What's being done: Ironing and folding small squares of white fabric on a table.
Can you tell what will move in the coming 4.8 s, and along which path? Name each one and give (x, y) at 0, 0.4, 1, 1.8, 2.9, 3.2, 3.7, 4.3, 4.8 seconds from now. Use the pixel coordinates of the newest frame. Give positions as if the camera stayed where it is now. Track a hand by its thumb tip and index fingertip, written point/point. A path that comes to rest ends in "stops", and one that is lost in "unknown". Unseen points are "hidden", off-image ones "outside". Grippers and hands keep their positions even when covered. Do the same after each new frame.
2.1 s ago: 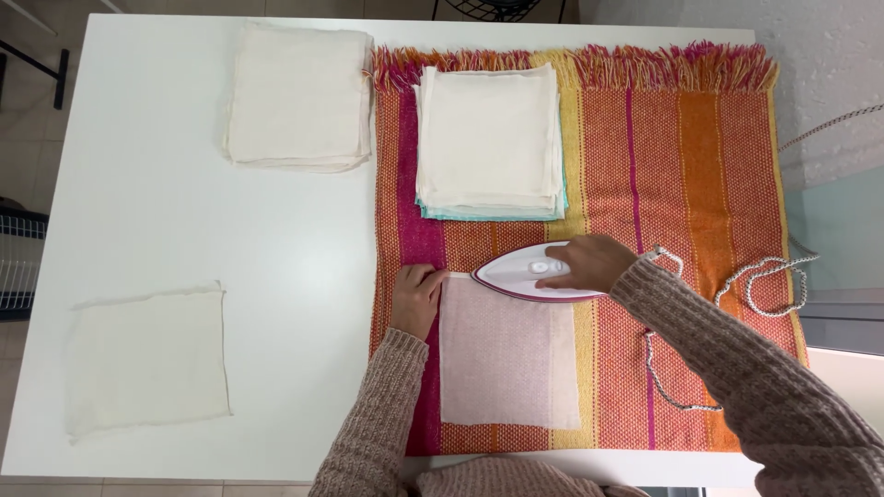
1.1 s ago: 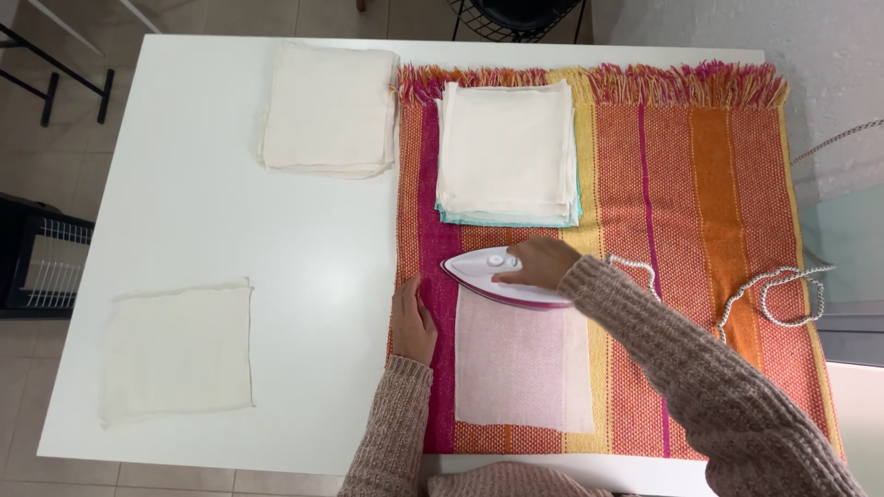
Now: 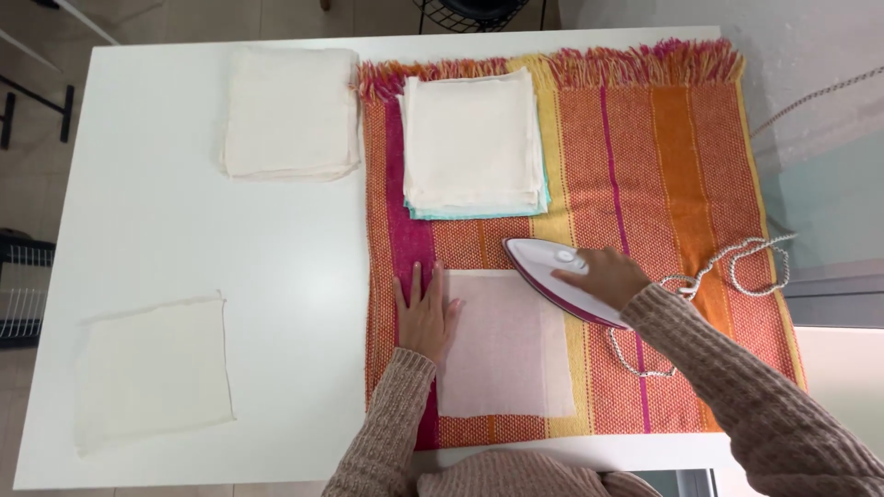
white and magenta iron: (569, 280) (634, 272) (673, 286) stops
left hand: (456, 298)/(437, 261) (455, 300)/(436, 263) (437, 407)/(412, 375) (447, 419)/(427, 390) (447, 291)/(443, 284) (443, 289)/(442, 284) (440, 290)/(436, 285) (430, 290)/(427, 277) (448, 429)/(453, 417)
right hand: (552, 271)/(574, 259) (618, 265)/(641, 254) (564, 428)/(564, 421) (577, 427)/(577, 430) (548, 286)/(551, 277) (552, 286)/(556, 273) (548, 282)/(552, 273) (555, 282)/(552, 271) (565, 415)/(563, 412)

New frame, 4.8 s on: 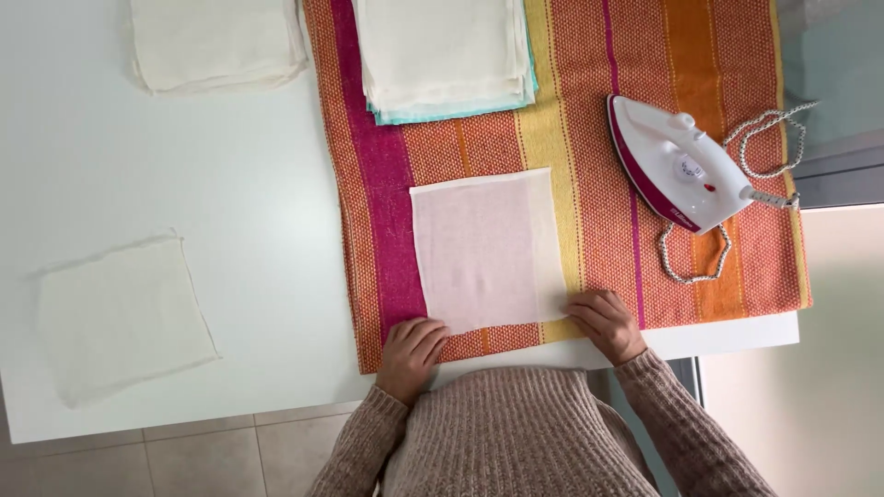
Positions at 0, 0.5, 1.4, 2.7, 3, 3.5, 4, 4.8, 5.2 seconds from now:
white and magenta iron: (678, 166) (678, 166) (678, 166) (678, 166) (684, 153) (663, 301) (634, 307) (585, 314) (563, 314)
sheer white fabric square: (488, 250) (497, 254) (496, 244) (510, 247) (510, 247) (510, 247) (510, 247) (497, 246) (494, 244)
left hand: (450, 338)/(453, 327) (453, 335)/(453, 323) (446, 317)/(451, 308) (567, 353)/(577, 318) (576, 349)/(590, 319) (567, 340)/(586, 315) (540, 337)/(553, 315) (445, 324)/(440, 325) (441, 321)/(432, 322)
right hand: (568, 313)/(566, 310) (576, 310)/(580, 303) (574, 289)/(581, 291) outside/(877, 196) (676, 130)/(710, 115) (663, 317)/(674, 292) (634, 326)/(647, 302) (584, 335)/(601, 313) (556, 335)/(572, 310)

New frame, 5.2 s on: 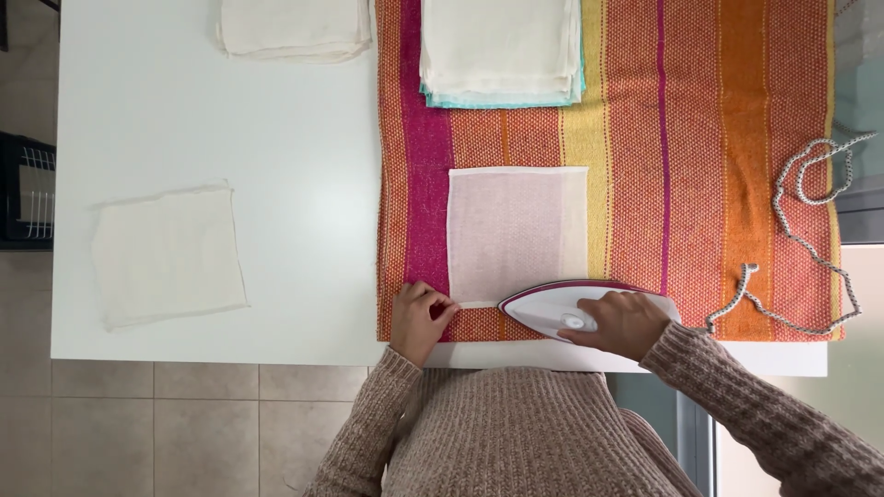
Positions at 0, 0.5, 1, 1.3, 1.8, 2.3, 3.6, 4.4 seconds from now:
white and magenta iron: (577, 313) (538, 309) (507, 311) (503, 312) (501, 311) (495, 310) (687, 288) (687, 288)
sheer white fabric square: (517, 236) (518, 235) (518, 235) (518, 235) (518, 235) (518, 235) (518, 235) (512, 211)
left hand: (455, 307)/(446, 307) (437, 295)/(432, 291) (406, 293)/(403, 276) (399, 296)/(395, 277) (393, 298)/(390, 277) (394, 298)/(390, 276) (464, 312)/(432, 283) (451, 258)/(446, 250)
right hand: (568, 332)/(587, 311) (524, 332)/(546, 309) (488, 331)/(513, 310) (483, 331)/(508, 311) (480, 329)/(507, 308) (476, 328)/(504, 305) (660, 242)/(696, 224) (497, 124)/(497, 118)

